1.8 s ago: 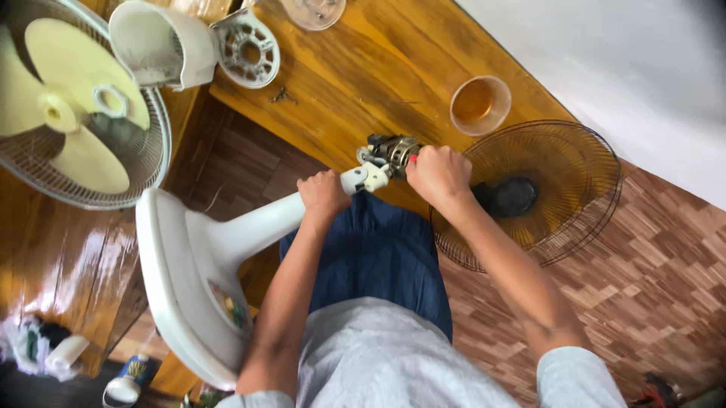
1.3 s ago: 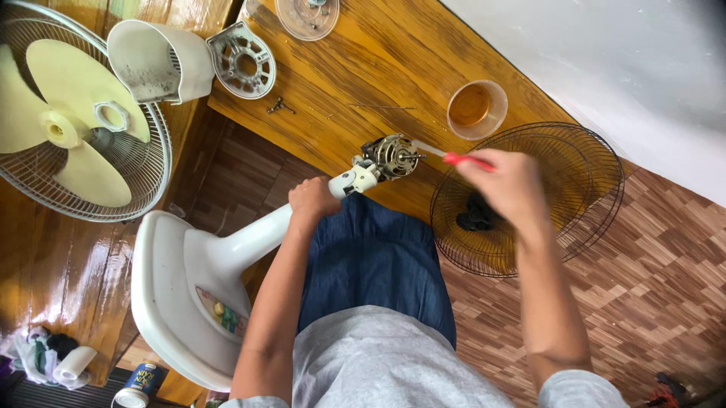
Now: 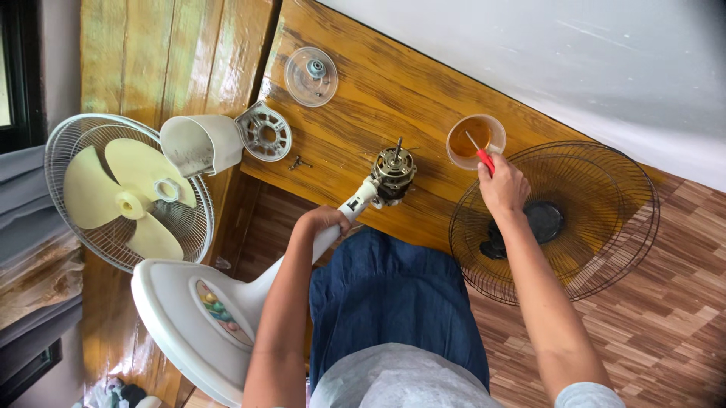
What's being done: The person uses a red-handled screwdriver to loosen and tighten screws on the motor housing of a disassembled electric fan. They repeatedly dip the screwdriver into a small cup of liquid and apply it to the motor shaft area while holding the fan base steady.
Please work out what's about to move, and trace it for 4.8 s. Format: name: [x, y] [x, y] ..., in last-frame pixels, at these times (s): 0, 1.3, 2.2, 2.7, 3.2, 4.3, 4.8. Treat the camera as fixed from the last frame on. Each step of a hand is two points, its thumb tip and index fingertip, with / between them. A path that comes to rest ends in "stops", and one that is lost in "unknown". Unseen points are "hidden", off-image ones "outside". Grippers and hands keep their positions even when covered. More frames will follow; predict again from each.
red-handled screwdriver: [483, 155] [419, 182] [429, 199] [446, 198] [454, 188] [472, 221] [494, 239]
white fan stand with exposed motor: [276, 275] [284, 272] [286, 272] [284, 271] [279, 271] [277, 261] [304, 254]
left hand: [344, 232]/[346, 227] [346, 236]/[344, 228] [346, 240]/[343, 229] [343, 239]/[342, 229] [337, 233]/[337, 227] [341, 255]/[346, 235] [368, 256]/[377, 234]
right hand: [480, 165]/[489, 156] [421, 186]/[430, 186] [443, 193]/[423, 206] [466, 195]/[446, 205] [465, 193]/[458, 197] [471, 234]/[471, 224] [484, 239]/[477, 232]

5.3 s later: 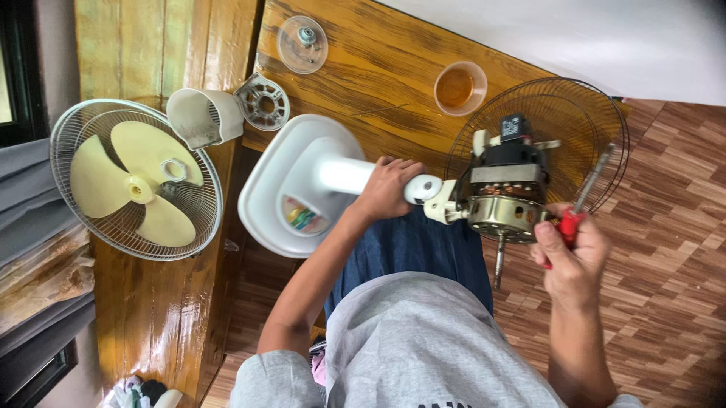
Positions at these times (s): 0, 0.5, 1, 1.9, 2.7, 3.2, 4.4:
red-handled screwdriver: [573, 215] [485, 221] [430, 221] [576, 188] [574, 241] [602, 299] [559, 291]
white fan stand with exposed motor: [363, 179] [395, 151] [396, 152] [500, 162] [498, 187] [503, 190] [510, 190]
left hand: [417, 201]/[423, 176] [420, 165]/[419, 136] [395, 152]/[396, 122] [470, 209]/[437, 178] [448, 208]/[428, 176] [463, 212]/[428, 180] [480, 215]/[437, 178]
right hand: [546, 225]/[545, 214] [450, 228]/[466, 220] [407, 235]/[413, 217] [552, 201]/[563, 185] [565, 261]/[577, 233] [602, 313]/[610, 286] [563, 300]/[567, 291]

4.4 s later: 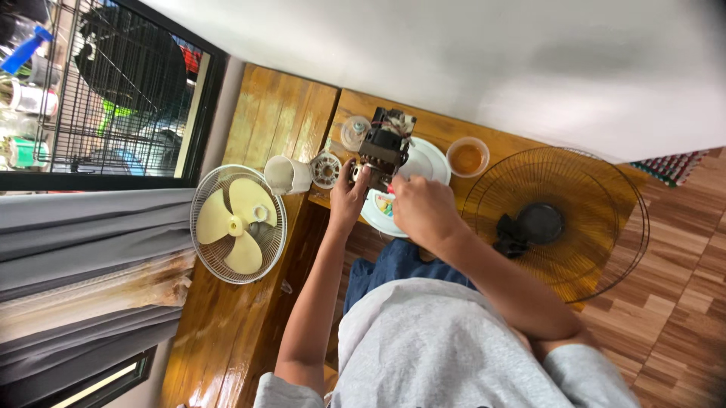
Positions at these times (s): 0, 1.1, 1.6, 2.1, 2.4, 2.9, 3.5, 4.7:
red-handled screwdriver: [391, 188] [494, 166] [495, 164] [494, 157] [489, 162] [484, 168] [413, 154] [352, 129]
white fan stand with exposed motor: [399, 164] [400, 150] [399, 148] [395, 150] [393, 153] [393, 161] [390, 159] [356, 128]
left hand: [368, 167]/[354, 158] [358, 141]/[356, 141] [354, 138]/[358, 141] [353, 139]/[353, 140] [354, 141]/[347, 141] [356, 152]/[344, 151] [352, 165]/[343, 159] [348, 153]/[337, 146]
right hand: [398, 198]/[402, 194] [493, 173]/[500, 169] [497, 172]/[499, 165] [494, 166]/[495, 156] [487, 164]/[491, 154] [504, 174]/[496, 167] [432, 158]/[423, 151] [361, 138]/[360, 122]

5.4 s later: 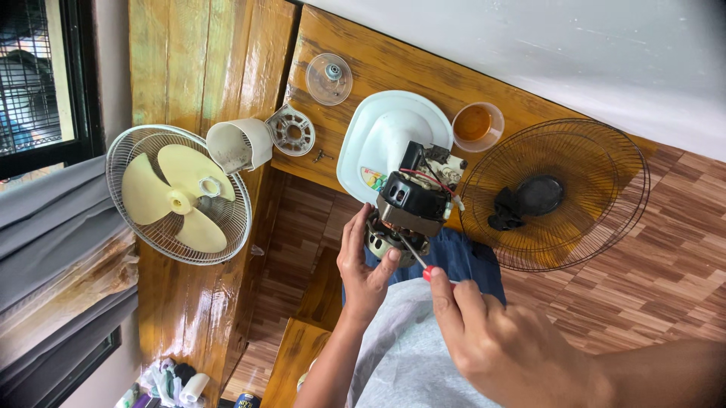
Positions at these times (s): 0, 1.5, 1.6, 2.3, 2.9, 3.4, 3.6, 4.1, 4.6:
red-handled screwdriver: [429, 273] [501, 157] [538, 174] [488, 299] [447, 292] [438, 287] [436, 288] [440, 284] [492, 286]
white fan stand with exposed motor: [405, 176] [405, 191] [414, 191] [416, 191] [408, 188] [404, 186] [404, 186] [405, 185] [411, 187]
left hand: [402, 247]/[368, 205] [411, 266]/[374, 220] [412, 265]/[377, 220] [412, 263]/[377, 220] [409, 261]/[375, 220] [409, 261]/[376, 220] [409, 261]/[376, 219] [410, 259]/[375, 220] [405, 274]/[364, 226]
right hand: [465, 310]/[437, 263] [503, 162]/[508, 149] [554, 190]/[556, 175] [521, 335]/[508, 303] [483, 326]/[460, 293] [475, 324]/[450, 286] [472, 321]/[448, 283] [468, 323]/[452, 285] [525, 323]/[522, 288]

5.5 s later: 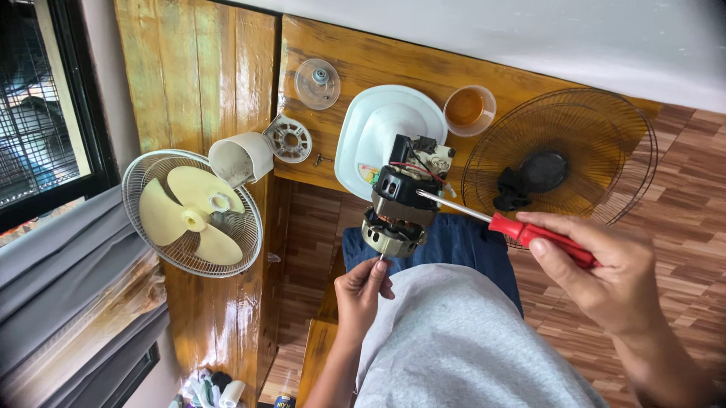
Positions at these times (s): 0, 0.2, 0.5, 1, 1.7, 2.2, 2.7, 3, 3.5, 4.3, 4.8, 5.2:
red-handled screwdriver: [499, 223] [495, 222] [494, 219] [494, 235] [498, 238] [498, 235] [499, 234] [500, 234] [496, 233] [494, 232] [503, 232] [522, 235]
left hand: [383, 262]/[392, 262] [384, 259]/[396, 267] [405, 258]/[382, 246] [382, 247]/[400, 259] [379, 245]/[388, 262] [394, 247]/[404, 258] [395, 247]/[389, 254] [389, 242]/[398, 255] [381, 235]/[390, 254] [407, 245]/[394, 241] [400, 243]/[390, 252] [402, 242]/[394, 246]
right hand: [536, 242]/[532, 217] [533, 237]/[525, 215] [537, 235]/[525, 213] [535, 248]/[519, 230] [540, 252]/[523, 236] [538, 250]/[523, 232] [537, 249]/[523, 231] [540, 250]/[524, 232] [537, 248]/[521, 230] [534, 247]/[518, 229] [545, 248]/[527, 230] [564, 249]/[545, 232]

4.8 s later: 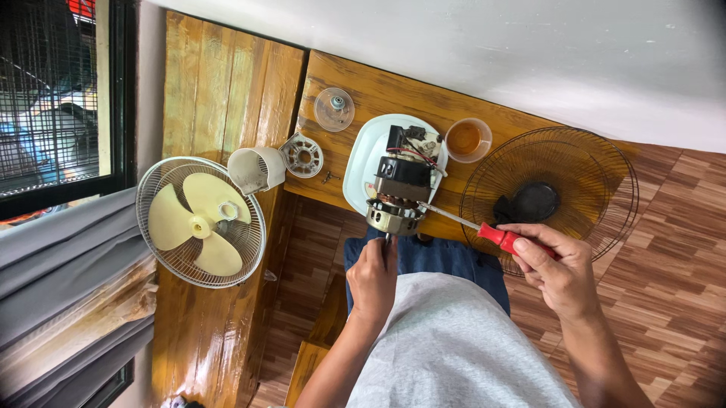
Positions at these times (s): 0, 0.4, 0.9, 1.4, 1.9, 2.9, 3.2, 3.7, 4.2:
red-handled screwdriver: [485, 231] [502, 235] [515, 235] [500, 222] [386, 176] [381, 177] [377, 179] [374, 179] [382, 168]
white fan stand with exposed motor: [398, 172] [406, 176] [414, 177] [405, 177] [395, 185] [391, 180] [376, 180] [364, 186] [355, 178]
left hand: [395, 240]/[385, 248] [396, 241]/[388, 244] [395, 240]/[408, 255] [392, 240]/[401, 256] [386, 234]/[393, 251] [386, 234]/[392, 251] [386, 234]/[393, 250] [387, 235]/[393, 253] [390, 230]/[393, 247]
right hand: [521, 244]/[506, 230] [538, 247]/[522, 234] [550, 247]/[533, 233] [528, 238]/[514, 218] [409, 195]/[403, 167] [409, 194]/[396, 168] [406, 197]/[392, 171] [396, 193]/[380, 170] [403, 184]/[384, 163]

